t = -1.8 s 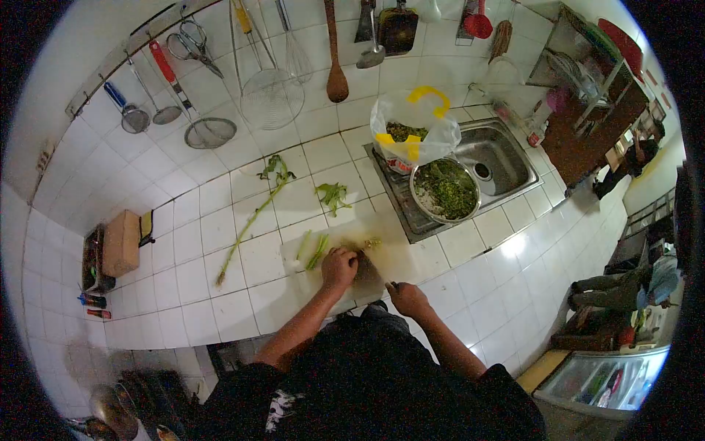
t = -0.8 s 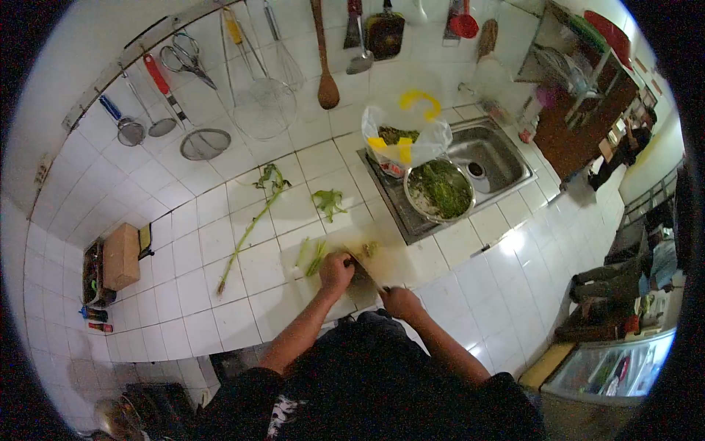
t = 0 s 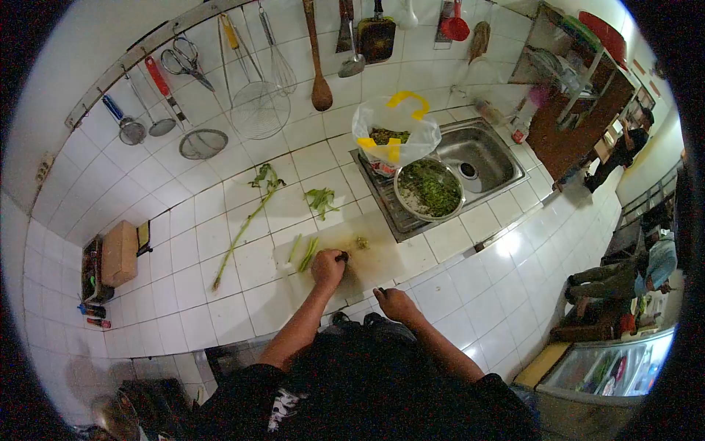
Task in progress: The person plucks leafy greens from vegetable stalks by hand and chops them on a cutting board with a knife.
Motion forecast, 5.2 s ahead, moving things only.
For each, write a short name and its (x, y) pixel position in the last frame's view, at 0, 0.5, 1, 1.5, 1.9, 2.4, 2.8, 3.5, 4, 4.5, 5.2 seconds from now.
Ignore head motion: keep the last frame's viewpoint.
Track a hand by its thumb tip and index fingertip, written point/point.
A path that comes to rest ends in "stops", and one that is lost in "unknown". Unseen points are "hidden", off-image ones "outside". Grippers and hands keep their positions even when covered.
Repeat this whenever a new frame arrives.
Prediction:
large kitchen knife: (361, 276) (363, 273) (366, 274) (364, 275) (371, 267) (365, 280) (367, 274) (363, 283) (365, 270) (379, 262) (357, 279)
small bunch of green stalk strips: (343, 257) (341, 259) (340, 260) (339, 260) (342, 261) (337, 265) (338, 264) (334, 268) hidden hidden hidden
left hand: (342, 259)/(341, 254) (342, 261)/(339, 256) (339, 262)/(337, 257) (338, 261)/(335, 255) (343, 263)/(340, 260) (337, 269)/(334, 263) (337, 266)/(334, 261) (336, 268)/(332, 263) (337, 278)/(333, 274) (337, 275)/(333, 273) (308, 261)/(303, 254)
right hand: (375, 291)/(384, 300) (381, 288)/(390, 298) (384, 286)/(393, 298) (377, 292)/(388, 298) (386, 282)/(395, 291) (384, 292)/(393, 303) (382, 289)/(392, 299) (381, 298)/(392, 310) (383, 282)/(393, 291) (395, 280)/(405, 291) (376, 297)/(383, 305)

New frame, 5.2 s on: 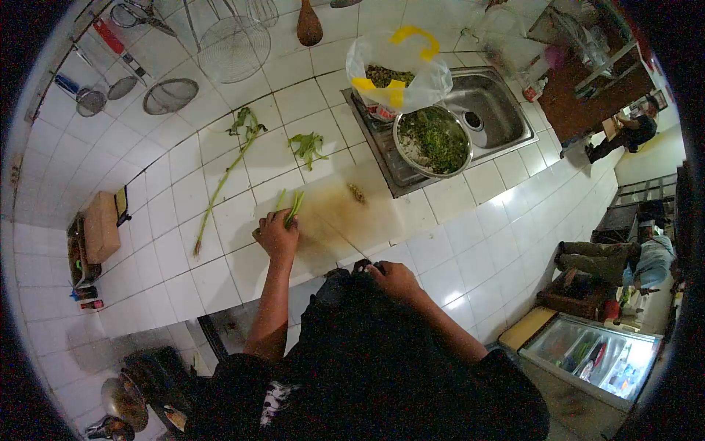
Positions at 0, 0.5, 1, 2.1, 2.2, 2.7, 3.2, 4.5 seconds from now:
large kitchen knife: (348, 243) (377, 224) (387, 225) (378, 202) (380, 202) (378, 197) (374, 190) (362, 177)
short green stalk piece: (294, 209) (307, 207) (333, 213) (354, 198) (356, 200) (355, 192) (355, 185) (357, 168)
left hand: (294, 220)/(288, 212) (305, 218)/(301, 211) (334, 222)/(329, 217) (358, 200)/(359, 198) (355, 198)/(362, 199) (361, 191)/(356, 191) (359, 188)/(348, 190) (352, 175)/(343, 185)
right hand: (370, 266)/(377, 272) (392, 244)/(395, 252) (403, 243)/(405, 250) (422, 241)/(423, 261) (423, 240)/(426, 260) (427, 234)/(430, 252) (422, 231)/(428, 249) (407, 226)/(413, 250)

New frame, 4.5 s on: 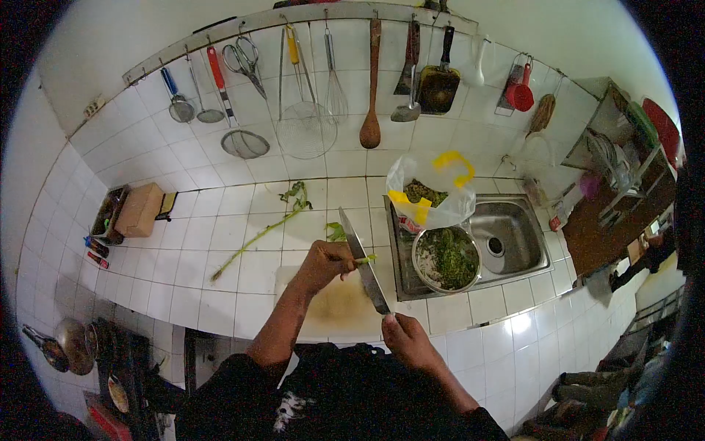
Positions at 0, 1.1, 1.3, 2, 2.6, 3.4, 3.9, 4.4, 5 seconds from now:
large kitchen knife: (366, 268) (366, 267) (367, 270) (339, 274) (354, 252) (332, 256) (331, 249) (331, 251) (332, 261)
short green stalk piece: (365, 260) (369, 256) (378, 261) (344, 260) (359, 235) (342, 252) (339, 240) (340, 232) (340, 240)
left hand: (358, 264)/(349, 270) (355, 269)/(351, 268) (359, 274)/(354, 272) (332, 273)/(328, 273) (343, 252)/(339, 254) (328, 261)/(327, 263) (328, 253)/(322, 254) (321, 260)/(319, 256) (329, 264)/(324, 262)
right hand: (388, 315)/(388, 337) (386, 314)/(383, 333) (387, 315)/(385, 335) (353, 312)/(353, 335) (367, 294)/(366, 314) (345, 298)/(345, 321) (344, 291)/(345, 311) (347, 289)/(352, 310) (347, 296)/(350, 319)

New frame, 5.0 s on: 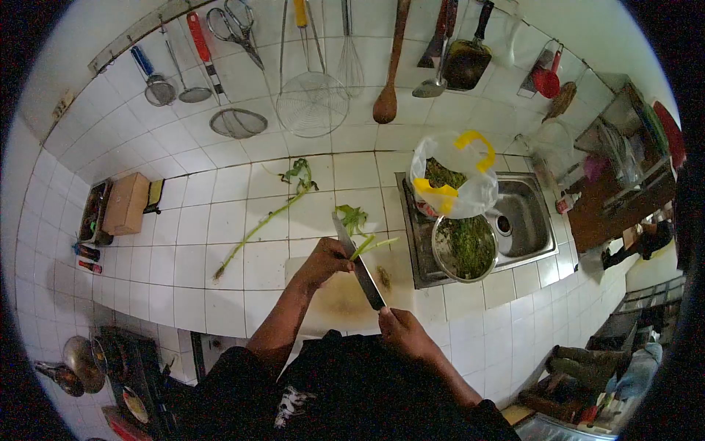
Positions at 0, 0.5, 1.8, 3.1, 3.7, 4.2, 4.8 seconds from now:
large kitchen knife: (360, 268) (353, 299) (377, 289) (405, 271) (404, 256) (394, 252) (385, 265)
short green stalk piece: (370, 246) (332, 243) (354, 283) stops
short green stalk piece: hidden hidden (316, 266) (388, 262) (391, 253) (382, 246) (373, 251)
left hand: (355, 269)/(349, 267) (330, 256)/(326, 259) (312, 280)/(309, 270) (382, 271)/(390, 270) (387, 253)/(387, 252) (380, 246)/(378, 246) (374, 254)/(367, 255)
right hand: (381, 308)/(383, 329) (376, 327)/(384, 346) (391, 320)/(396, 336) (426, 311)/(425, 329) (428, 303)/(425, 325) (421, 299)/(420, 319) (412, 308)/(413, 326)

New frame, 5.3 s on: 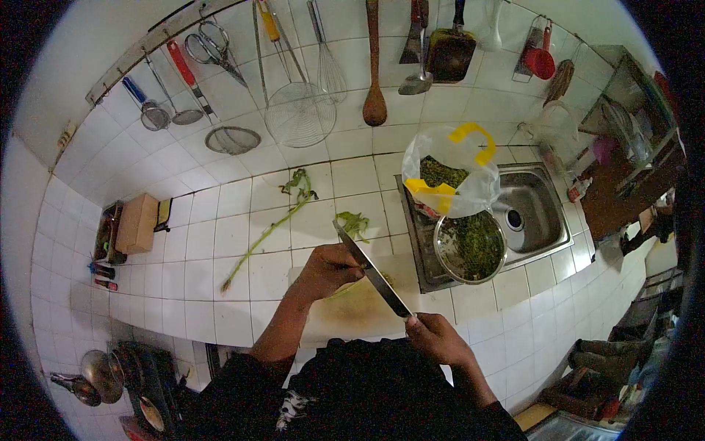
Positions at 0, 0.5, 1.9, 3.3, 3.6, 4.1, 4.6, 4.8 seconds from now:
large kitchen knife: (376, 276) (380, 279) (383, 287) (365, 296) (364, 294) (363, 296) stops
short green stalk piece: (362, 267) (368, 269) (370, 268) (351, 288) (351, 282) (352, 290) stops
left hand: (363, 272)/(359, 270) (365, 281)/(359, 275) (367, 283)/(359, 284) (348, 289)/(355, 287) (347, 287)/(356, 286) (349, 289)/(357, 287) (343, 293)/(347, 290) (340, 290)/(341, 289)
right hand: (409, 316)/(414, 339) (412, 319)/(415, 340) (409, 326)/(412, 346) (384, 319)/(395, 330) (384, 318)/(393, 330) (383, 319)/(393, 330) (377, 318)/(386, 324) (384, 317)/(391, 323)

